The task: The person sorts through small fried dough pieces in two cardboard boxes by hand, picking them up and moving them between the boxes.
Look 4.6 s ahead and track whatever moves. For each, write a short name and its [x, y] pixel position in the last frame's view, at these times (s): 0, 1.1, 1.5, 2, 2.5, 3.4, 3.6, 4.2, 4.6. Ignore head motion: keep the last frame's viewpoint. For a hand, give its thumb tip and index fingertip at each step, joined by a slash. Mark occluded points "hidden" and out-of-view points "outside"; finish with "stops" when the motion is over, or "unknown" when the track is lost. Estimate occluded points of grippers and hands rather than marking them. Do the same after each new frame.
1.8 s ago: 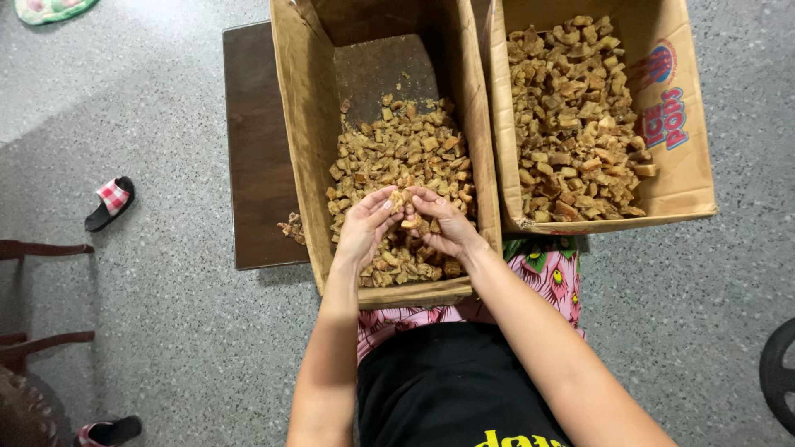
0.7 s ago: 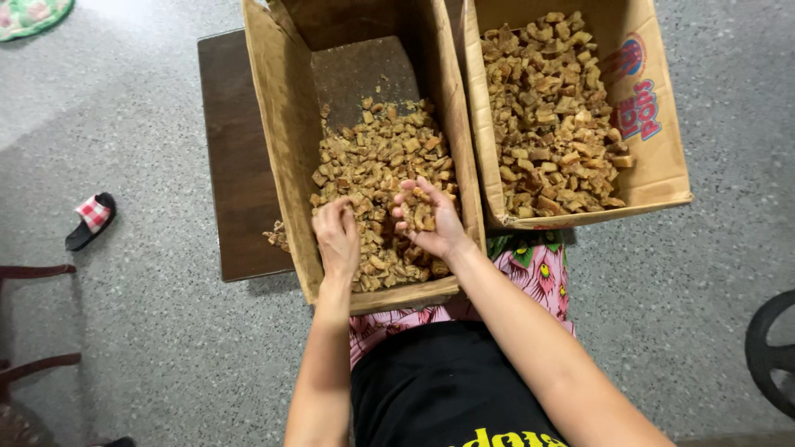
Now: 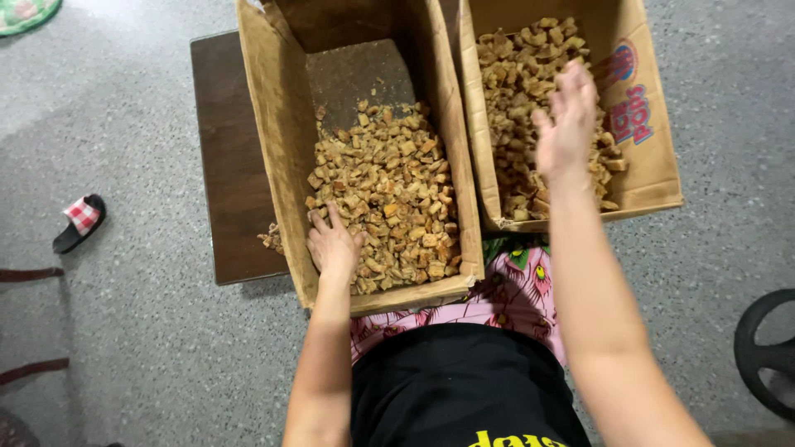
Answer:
handful of fried dough pieces: hidden hidden [403, 217] [400, 216] [408, 215] [396, 223] [400, 215] [410, 214] [574, 160]
left hand: [364, 235]/[326, 201] [384, 225]/[377, 202] [373, 206]/[377, 185] [355, 186]/[370, 174] [345, 215]/[338, 184] [367, 215]/[382, 215] [364, 213]/[372, 211] [336, 210]/[339, 206] [353, 220]/[348, 210]
right hand: [578, 69]/[572, 60] [415, 187]/[399, 193] [411, 187]/[378, 194] [410, 191]/[375, 191] [420, 182]/[402, 197] [404, 193]/[390, 196] [414, 190]/[390, 189] [415, 182]/[400, 196] [581, 131]/[576, 131]

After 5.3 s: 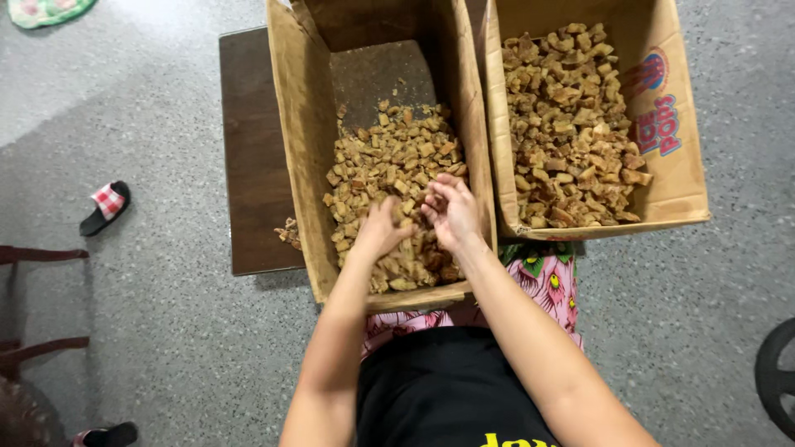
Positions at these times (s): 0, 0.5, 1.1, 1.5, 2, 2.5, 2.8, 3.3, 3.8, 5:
handful of fried dough pieces: hidden [399, 230] [413, 217] [406, 233] [404, 232] [404, 232] [409, 231] [403, 231] [417, 223] [423, 212]
left hand: [417, 230]/[399, 201] [406, 247]/[397, 201] [374, 221]/[379, 205] [405, 238]/[388, 199] [386, 226]/[386, 214] [388, 231]/[386, 220] [388, 229]/[386, 219] [383, 220]/[384, 210] [384, 213]/[400, 197] [410, 235]/[415, 225]
right hand: [437, 185]/[438, 178] [422, 192]/[398, 204] [423, 197]/[404, 204] [408, 206]/[398, 210] [403, 211]/[395, 217] [411, 210]/[395, 217] [400, 220]/[402, 219] [401, 213]/[388, 213] [433, 185]/[404, 198] [431, 189]/[411, 194]

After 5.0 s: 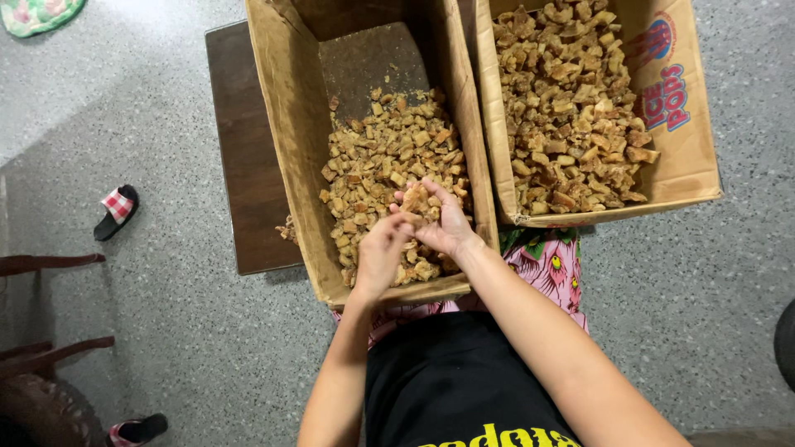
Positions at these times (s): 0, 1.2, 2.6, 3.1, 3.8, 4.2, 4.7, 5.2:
handful of fried dough pieces: [421, 204] [420, 203] [428, 200] [424, 200] [423, 203] [415, 208] [413, 223] [415, 223]
left hand: [409, 229]/[413, 218] [386, 216]/[384, 184] [411, 221]/[410, 181] [396, 193]/[409, 180] [402, 198]/[400, 179] [394, 191]/[396, 188] stops
right hand: [428, 180]/[408, 186] [434, 176]/[409, 179] [444, 171]/[413, 174] [443, 176]/[410, 175] [442, 170]/[405, 177] [424, 177]/[402, 184] [403, 196]/[393, 200] [406, 193]/[396, 195]

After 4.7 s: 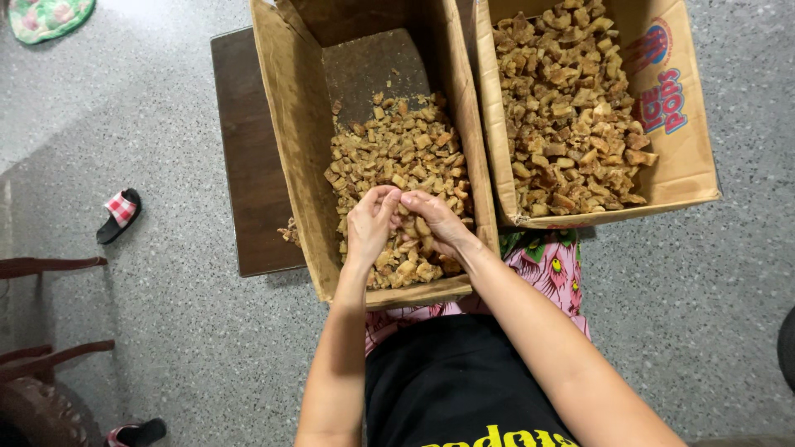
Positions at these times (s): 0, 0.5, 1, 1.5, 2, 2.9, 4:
handful of fried dough pieces: [415, 223] [416, 223] [419, 214] [421, 214] [417, 205] [416, 212] [401, 227]
left hand: [397, 193]/[395, 191] [400, 189]/[394, 191] [407, 196]/[397, 191] [412, 199]/[398, 182] [382, 193]/[397, 184] [388, 199]/[389, 202] [375, 208]/[385, 210]
right hand: [405, 196]/[395, 201] [408, 193]/[398, 196] [420, 187]/[410, 185] [420, 188]/[412, 185] [425, 183]/[411, 189] [410, 202]/[410, 192] [392, 223]/[391, 225]

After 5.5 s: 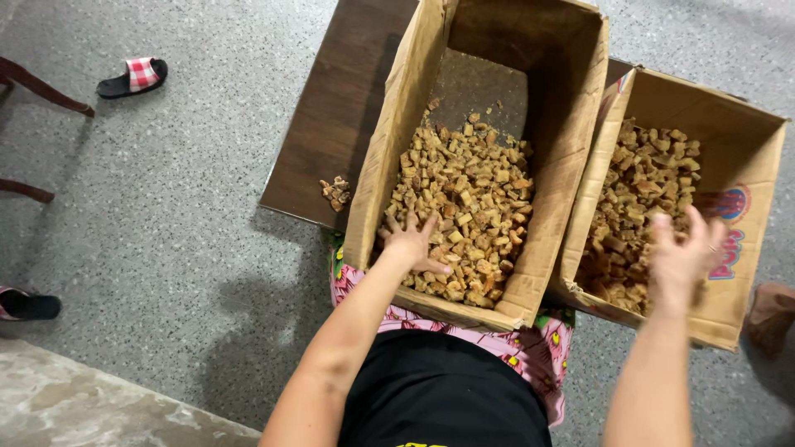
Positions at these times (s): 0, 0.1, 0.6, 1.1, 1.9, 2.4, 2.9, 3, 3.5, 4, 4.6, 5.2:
left hand: [451, 273]/[434, 210] [448, 276]/[431, 219] [444, 239]/[442, 213] [448, 208]/[455, 202] [456, 220]/[453, 215] [445, 209]/[441, 201] [460, 214]/[461, 201] [458, 205]/[464, 196] [466, 188]/[477, 188] [442, 182]/[460, 178] [470, 214]/[479, 183] [461, 219]/[461, 200]
right hand: [665, 217]/[688, 208] [604, 197]/[620, 180] [489, 210]/[480, 204] [518, 209]/[479, 200] [529, 208]/[499, 206] [531, 208]/[491, 192] [537, 208]/[483, 190] [536, 208]/[483, 189] [511, 203]/[469, 194] [507, 204]/[472, 203] [503, 200]/[474, 201] [481, 206]/[465, 207]

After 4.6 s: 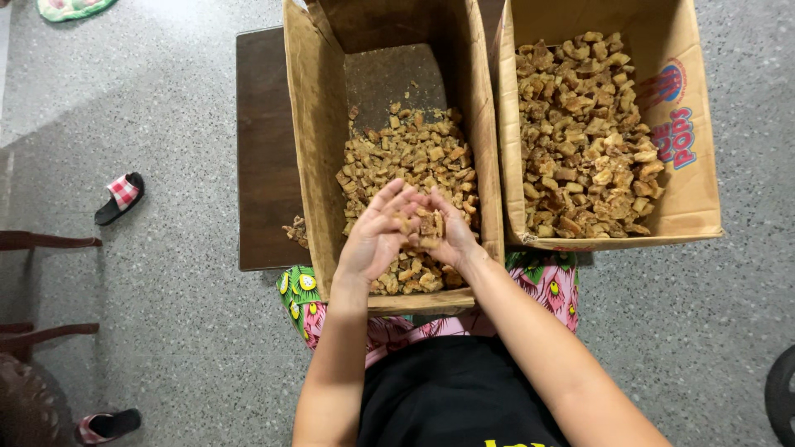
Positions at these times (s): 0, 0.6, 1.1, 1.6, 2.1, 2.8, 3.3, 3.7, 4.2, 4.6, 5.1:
handful of fried dough pieces: [426, 228] [420, 228] [417, 229] [431, 213] [444, 204] [421, 236] [419, 231] [417, 231] [425, 227] [443, 213] [586, 79]
left hand: [399, 216]/[401, 181] [403, 220]/[398, 202] [381, 201]/[389, 202] [411, 215]/[413, 194] [411, 238]/[411, 227] [377, 214]/[387, 206] [348, 207]/[362, 218] [384, 207]/[397, 217] [403, 213]/[409, 203] [366, 225]/[365, 211] [365, 231]/[362, 219]
right hand: [436, 185]/[410, 198] [417, 199]/[405, 207] [410, 212]/[404, 210] [442, 183]/[414, 189] [457, 181]/[449, 183] [410, 215]/[399, 215] [407, 231]/[399, 204] [402, 234]/[397, 214] [428, 191]/[407, 205] [462, 178]/[436, 187] [637, 50]/[595, 62]

